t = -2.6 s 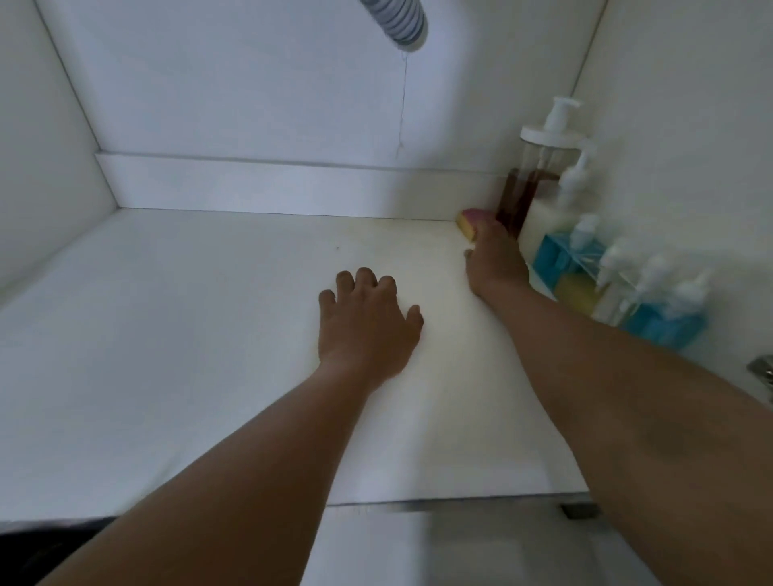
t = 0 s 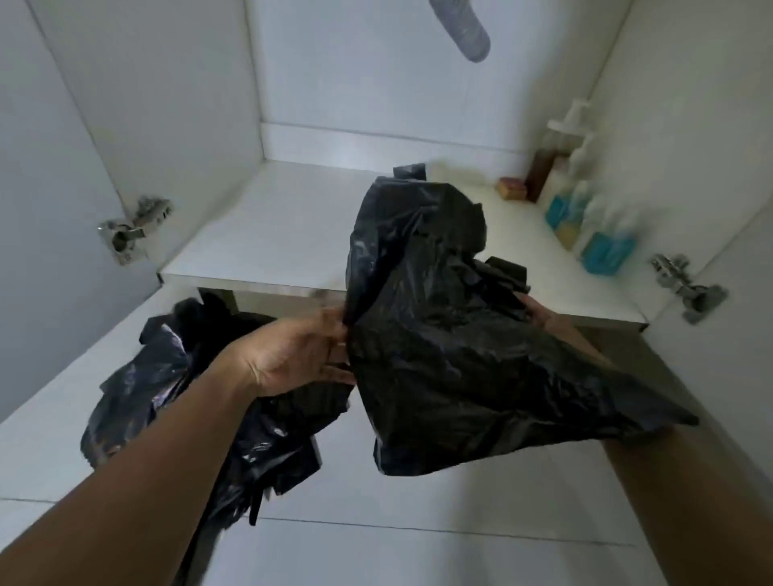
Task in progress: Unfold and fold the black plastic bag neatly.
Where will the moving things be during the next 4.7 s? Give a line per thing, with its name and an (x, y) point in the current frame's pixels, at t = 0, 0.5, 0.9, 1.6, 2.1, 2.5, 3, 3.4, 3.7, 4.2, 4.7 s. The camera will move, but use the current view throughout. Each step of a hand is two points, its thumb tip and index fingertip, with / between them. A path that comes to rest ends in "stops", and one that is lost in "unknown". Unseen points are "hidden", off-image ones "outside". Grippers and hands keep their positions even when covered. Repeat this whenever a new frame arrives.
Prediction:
black plastic bag: (453, 344) (475, 459) (462, 488) (454, 494) (460, 497) (462, 496) (465, 500) (462, 507) (460, 510) (463, 507) (467, 509)
left hand: (357, 330)/(381, 324) (413, 464)/(401, 451) (399, 468)/(382, 468) (409, 523)/(382, 472) (432, 560)/(411, 495) (436, 571)/(418, 497) (451, 557)/(423, 503) (424, 447)/(422, 426) (430, 439)/(399, 394) (442, 456)/(415, 409) (454, 468)/(415, 409)

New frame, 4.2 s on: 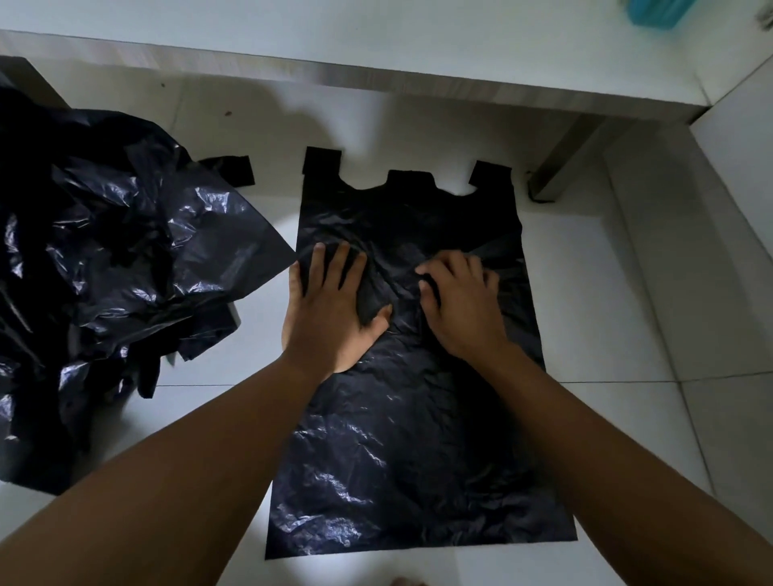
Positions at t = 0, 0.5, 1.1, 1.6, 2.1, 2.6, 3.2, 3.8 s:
black plastic bag: (413, 356) (415, 344) (410, 343) (409, 343) (398, 338) (393, 339) (415, 345) (407, 366)
left hand: (389, 305)/(358, 252) (403, 318)/(359, 252) (402, 317)/(358, 249) (402, 317)/(357, 247) (401, 317)/(357, 247) (401, 317)/(355, 248) (403, 317)/(358, 247) (373, 289)/(339, 238)
right hand: (423, 282)/(422, 270) (478, 191)/(488, 155) (447, 170)/(444, 153) (370, 175)/(358, 164) (333, 150)/(326, 120) (351, 163)/(348, 135) (472, 196)/(484, 183) (433, 344)/(433, 322)

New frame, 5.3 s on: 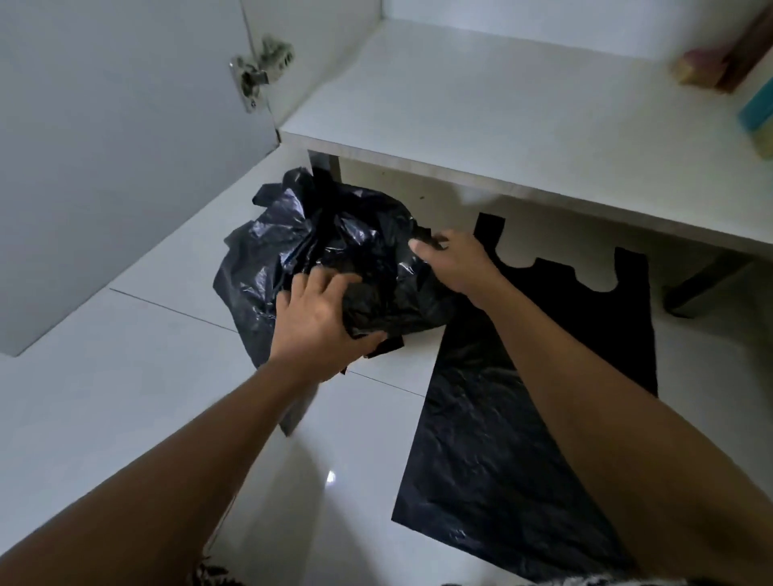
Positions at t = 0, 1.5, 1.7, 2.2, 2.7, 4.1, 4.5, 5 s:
black plastic bag: (356, 272) (556, 344) (554, 362) (552, 371) (548, 373) (541, 418) stops
left hand: (381, 332)/(355, 281) (487, 344)/(478, 331) (458, 368)/(467, 354) (489, 318)/(483, 293) (495, 332)/(474, 339) (457, 466)/(438, 393) (512, 526)/(487, 453) (516, 563)/(491, 455)
right hand: (410, 240)/(422, 248) (646, 421)/(663, 429) (634, 434)/(656, 443) (651, 388)/(658, 391) (644, 405)/(648, 389) (625, 539)/(672, 461) (533, 497)/(552, 458) (511, 498)/(530, 455)

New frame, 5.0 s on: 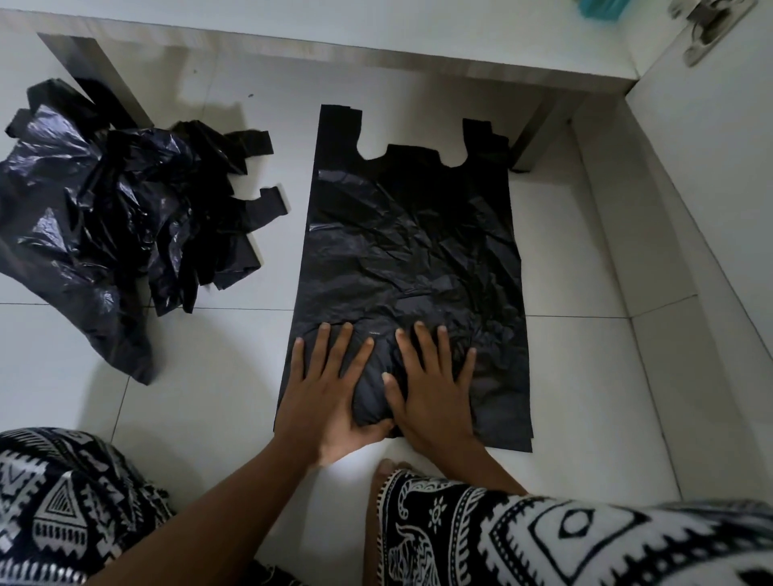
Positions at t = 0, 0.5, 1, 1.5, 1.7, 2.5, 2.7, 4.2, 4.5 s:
black plastic bag: (408, 296) (410, 292) (411, 289) (411, 291) (412, 282) (408, 265) (407, 268) (419, 371) (419, 371)
black plastic bag: (63, 224) (63, 224) (63, 224) (63, 224) (63, 224) hidden hidden (65, 231) (31, 208)
left hand: (397, 422)/(367, 342) (397, 412)/(369, 337) (388, 291)/(370, 286) (384, 266)/(367, 237) (394, 264)/(374, 234) (385, 212)/(362, 179) (385, 212)/(361, 177) (79, 226)/(51, 212) outside
right hand: (388, 372)/(402, 331) (495, 365)/(518, 328) (417, 262)/(423, 241) (488, 248)/(498, 233) (541, 226)/(550, 222) (453, 145)/(468, 131) (462, 122)/(476, 105) (154, 208)/(159, 199) (149, 191)/(145, 193)

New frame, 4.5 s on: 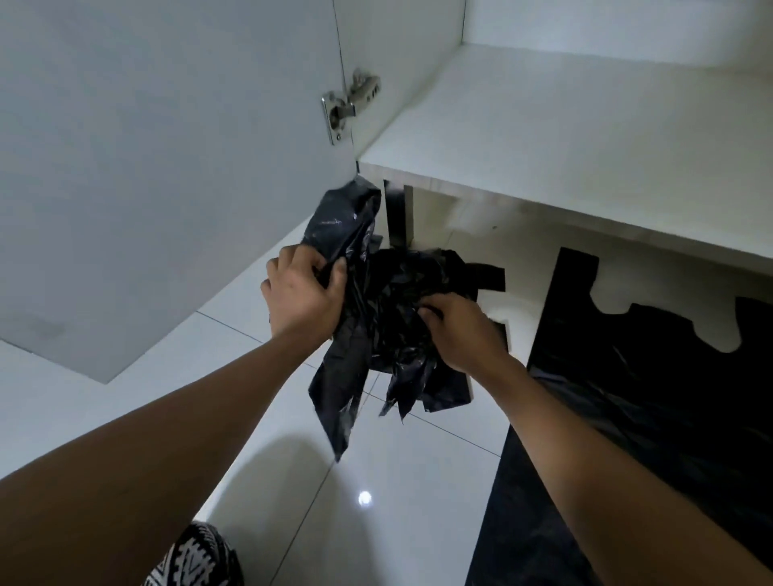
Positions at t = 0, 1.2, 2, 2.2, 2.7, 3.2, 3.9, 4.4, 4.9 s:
black plastic bag: (342, 302) (741, 451) (668, 460) (663, 464) (659, 457) (679, 487) (665, 524) (665, 513) (657, 515)
left hand: (338, 259)/(324, 269) (633, 325)/(620, 334) (556, 400)/(540, 391) (547, 399)/(546, 372) (557, 409)/(546, 410) (585, 438)/(534, 367) (527, 515)/(516, 435) outside/(589, 535) outside/(578, 514)
right hand: (420, 308)/(412, 306) outside outside outside outside outside outside outside/(667, 573) outside/(640, 559)

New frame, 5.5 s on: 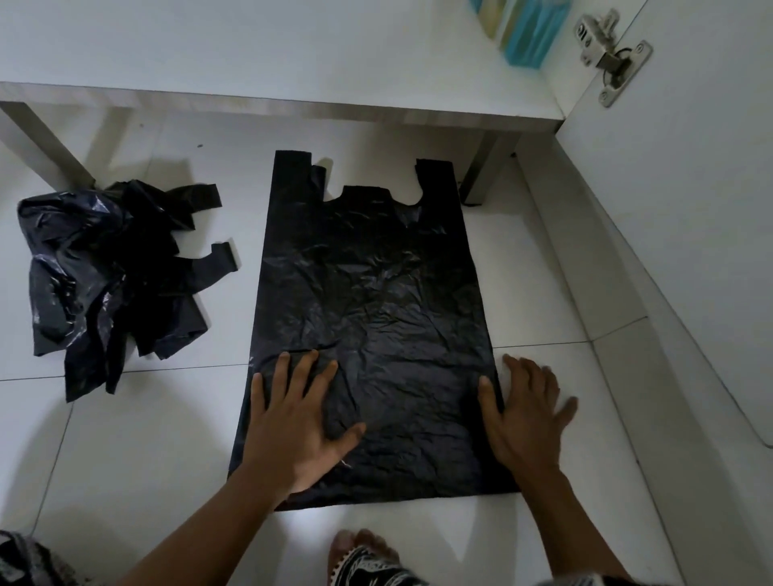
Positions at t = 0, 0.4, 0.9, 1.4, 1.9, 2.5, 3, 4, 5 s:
black plastic bag: (372, 344) (369, 345) (376, 339) (368, 339) (374, 335) (376, 330) (379, 332) (366, 330) (373, 346)
left hand: (366, 424)/(335, 363) (343, 307)/(332, 297) (341, 305)/(319, 275) (337, 249)/(320, 237) (332, 257)/(313, 233) (329, 257)/(310, 234) (329, 257)/(310, 233) (331, 258)/(312, 232) (331, 342)/(315, 310)
right hand: (486, 378)/(505, 356) (388, 294)/(388, 281) (443, 273)/(453, 255) (390, 230)/(389, 219) (407, 191)/(419, 185) (296, 143)/(295, 151) (301, 191)/(287, 189) (405, 223)/(406, 209) (458, 309)/(463, 292)

